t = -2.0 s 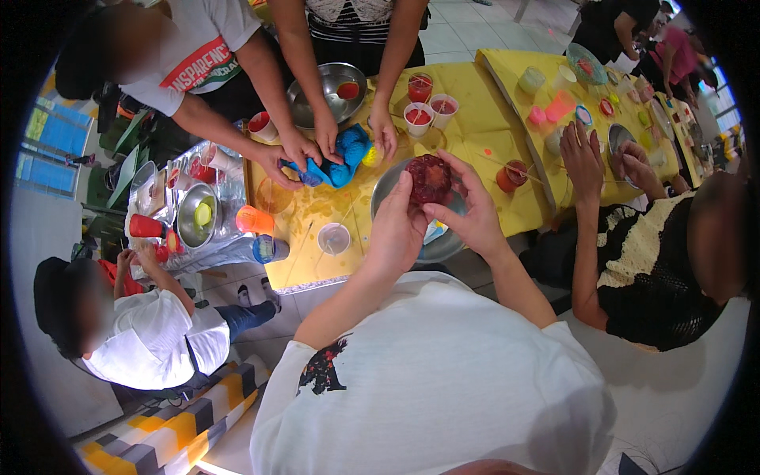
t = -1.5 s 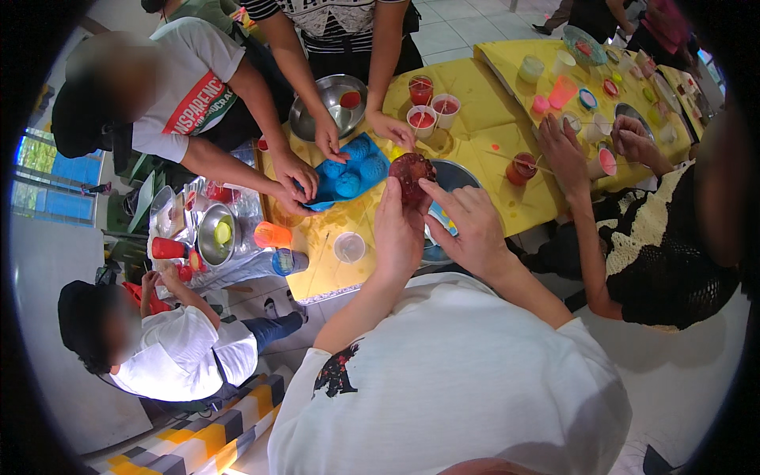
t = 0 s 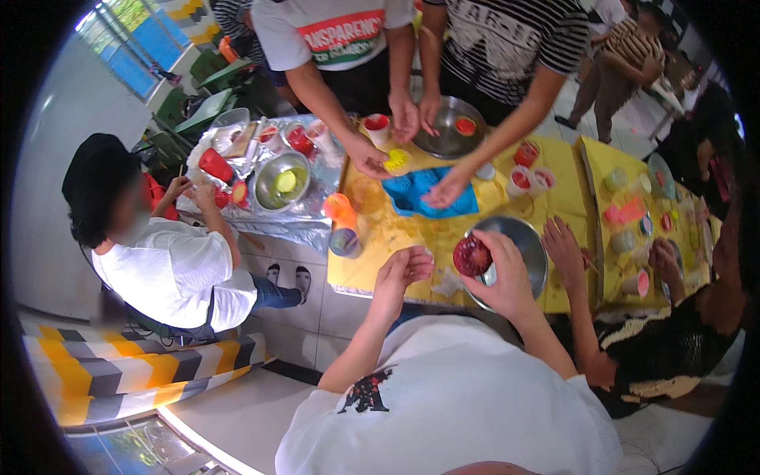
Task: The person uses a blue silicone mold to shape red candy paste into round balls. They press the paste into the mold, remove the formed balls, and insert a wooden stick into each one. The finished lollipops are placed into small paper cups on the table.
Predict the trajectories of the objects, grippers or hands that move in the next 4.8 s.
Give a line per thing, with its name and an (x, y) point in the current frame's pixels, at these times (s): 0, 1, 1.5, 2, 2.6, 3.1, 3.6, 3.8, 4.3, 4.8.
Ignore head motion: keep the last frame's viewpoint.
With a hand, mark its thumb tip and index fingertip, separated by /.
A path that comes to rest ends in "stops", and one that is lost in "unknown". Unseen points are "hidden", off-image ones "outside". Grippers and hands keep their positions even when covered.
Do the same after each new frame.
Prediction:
dark red round molded piece: (471, 256) (474, 246) (489, 252) (472, 232) (454, 219) (497, 211) (540, 229) (544, 230) (544, 230) (540, 241)
left hand: (402, 251)/(422, 249) (394, 211)/(400, 205) (402, 205)/(395, 195) (421, 223)/(416, 214) (410, 215)/(394, 202) (428, 227)/(421, 208) (502, 237)/(503, 212) (516, 239)/(521, 213) (499, 223)/(525, 222) (532, 256)/(536, 232)
right hand: (468, 276)/(479, 235) (468, 267)/(482, 226) (485, 273)/(499, 233) (467, 252)/(477, 214) (451, 235)/(454, 206) (523, 209)/(488, 199) (571, 233)/(527, 208) (543, 247)/(543, 209) (527, 251)/(562, 207) (556, 248)/(541, 225)

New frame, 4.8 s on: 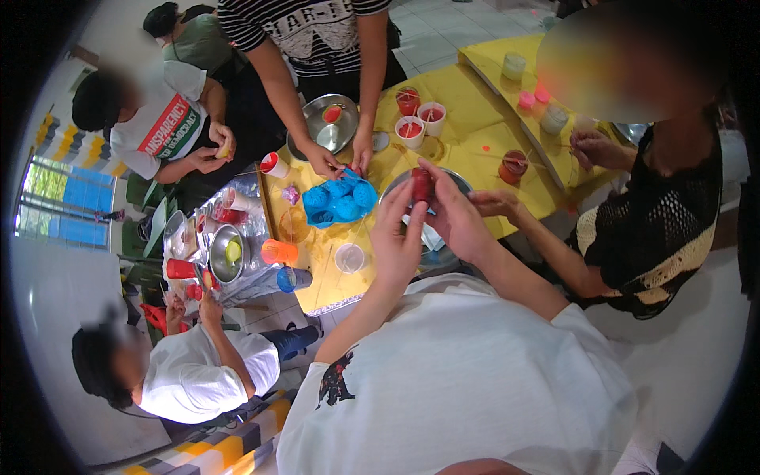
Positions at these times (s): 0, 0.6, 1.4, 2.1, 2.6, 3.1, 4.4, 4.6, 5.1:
dark red round molded piece: (420, 186) (438, 199) (434, 206) (396, 240) (382, 243) (389, 259) (356, 251) (357, 252) (349, 252)
left hand: (419, 206)/(411, 181) (435, 231)/(426, 195) (450, 231)/(437, 189) (356, 231)/(397, 214) (348, 235)/(378, 217) (366, 245)/(391, 233) (380, 261)/(342, 234) (385, 262)/(339, 236) (327, 249)/(356, 240)
right hand: (438, 183)/(417, 170) (470, 176)/(429, 170) (466, 181)/(428, 178) (399, 267)/(387, 214) (405, 237)/(402, 216) (395, 257)/(390, 252) (369, 227)/(362, 245) (374, 229)/(365, 248) (392, 227)/(385, 242)

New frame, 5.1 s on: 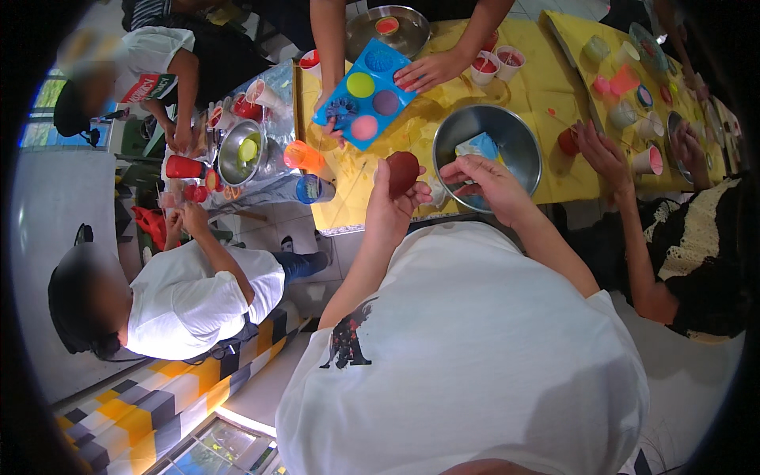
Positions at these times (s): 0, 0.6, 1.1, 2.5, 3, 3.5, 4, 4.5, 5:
dark red round molded piece: (401, 172) (426, 184) (442, 190) (443, 197) (442, 202) (444, 201) (438, 202) (445, 200) (462, 187)
left hand: (379, 163)/(411, 160) (399, 169)/(439, 175) (417, 172)/(453, 178) (422, 173)/(458, 181) (423, 175)/(457, 183) (420, 173)/(460, 183) (407, 174)/(455, 183) (421, 175)/(455, 181) (471, 213)/(451, 159)
right hand: (462, 157)/(446, 171) (473, 164)/(459, 172) (454, 195)/(448, 166) (444, 200)/(440, 175) (445, 203)/(438, 177) (446, 208)/(440, 179) (442, 211)/(437, 179) (454, 178)/(445, 170) (463, 172)/(450, 162)

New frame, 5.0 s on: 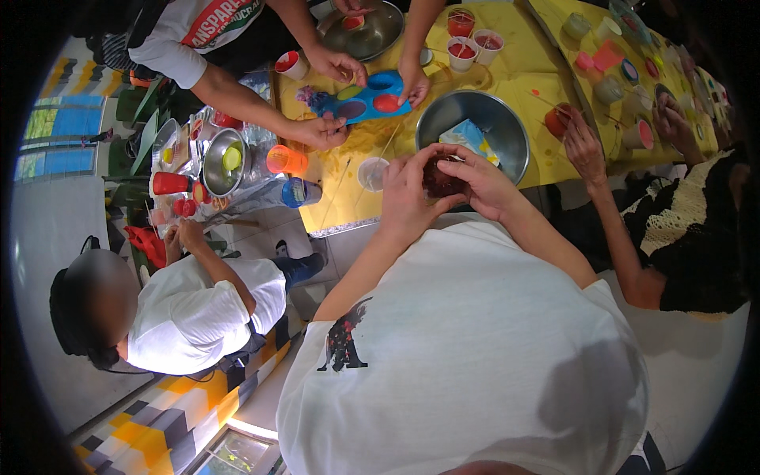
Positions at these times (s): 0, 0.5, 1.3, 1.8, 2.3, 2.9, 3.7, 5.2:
dark red round molded piece: (444, 176) (536, 139) (517, 132) (518, 134) (518, 134) (522, 147) (526, 166) (393, 222)
left hand: (458, 200)/(432, 148) (412, 168)/(389, 145) (406, 175)/(388, 157) (372, 208)/(361, 203) (359, 210)/(352, 212) (362, 210)/(353, 215) (367, 216)/(360, 220) (418, 238)/(387, 197)
right hand: (445, 160)/(432, 151) (537, 134)/(532, 125) (517, 122)/(513, 120) (526, 154)/(525, 146) (527, 153)/(522, 136) (513, 150)/(501, 137) (520, 174)/(537, 161) (471, 188)/(465, 184)

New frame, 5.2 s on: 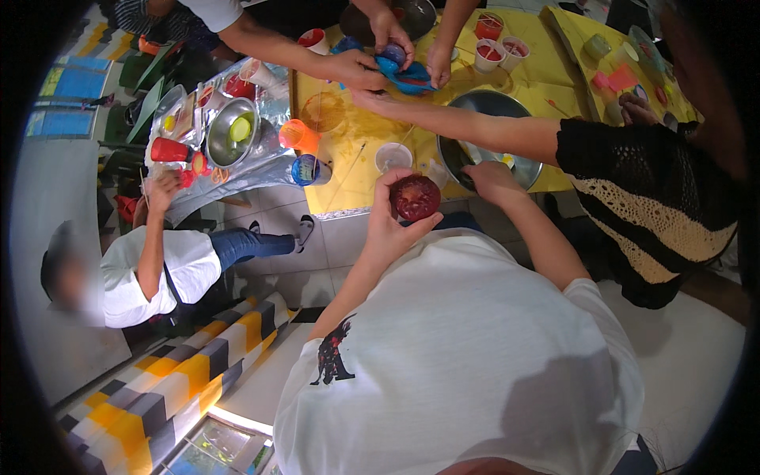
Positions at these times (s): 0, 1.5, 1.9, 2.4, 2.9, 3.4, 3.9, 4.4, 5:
dark red round molded piece: (414, 197) (353, 176) (336, 172) (322, 182) (314, 195) (307, 184) (289, 197) (293, 198) (326, 222)
thin white wick stick: hidden (433, 156) (436, 137) (455, 122) (414, 145) (317, 185) (311, 188) (312, 184) (339, 162)
left hand: (436, 217)/(410, 172) (321, 169)/(360, 154) (306, 168)/(341, 150) (290, 177)/(324, 157) (286, 192)/(317, 172) (277, 186)/(304, 159) (277, 211)/(280, 169) (275, 203)/(283, 166) (346, 225)/(349, 193)
right hand: (480, 182)/(473, 178) (435, 159)/(432, 154) (443, 118)/(434, 114) (465, 97)/(456, 91) (405, 133)/(399, 132) (324, 188)/(325, 180) (323, 197)/(320, 184) (321, 188)/(322, 178) (337, 154)/(336, 148)

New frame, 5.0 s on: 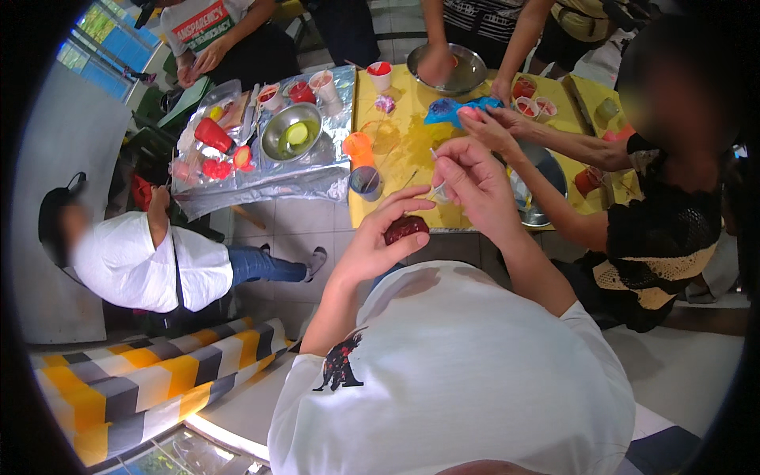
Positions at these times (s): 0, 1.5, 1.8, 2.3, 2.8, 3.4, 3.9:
dark red round molded piece: (406, 232) (371, 198) (377, 194) (387, 201) (389, 202) (399, 200) (409, 208)
thin white wick stick: (441, 173) (426, 162) (415, 174) (436, 185) (446, 175) (443, 167) (440, 184)
left hand: (426, 238)/(432, 209) (344, 182)/(382, 173) (352, 183)/(380, 167) (416, 216)/(354, 173) (419, 217)/(359, 173) (428, 215)/(373, 165) (432, 223)/(392, 175)
right hand: (442, 165)/(438, 160) (441, 184)/(427, 177) (431, 184)/(423, 175) (441, 187)/(439, 183) (446, 178)/(447, 172) (433, 179)/(433, 169) (418, 212)/(422, 174)

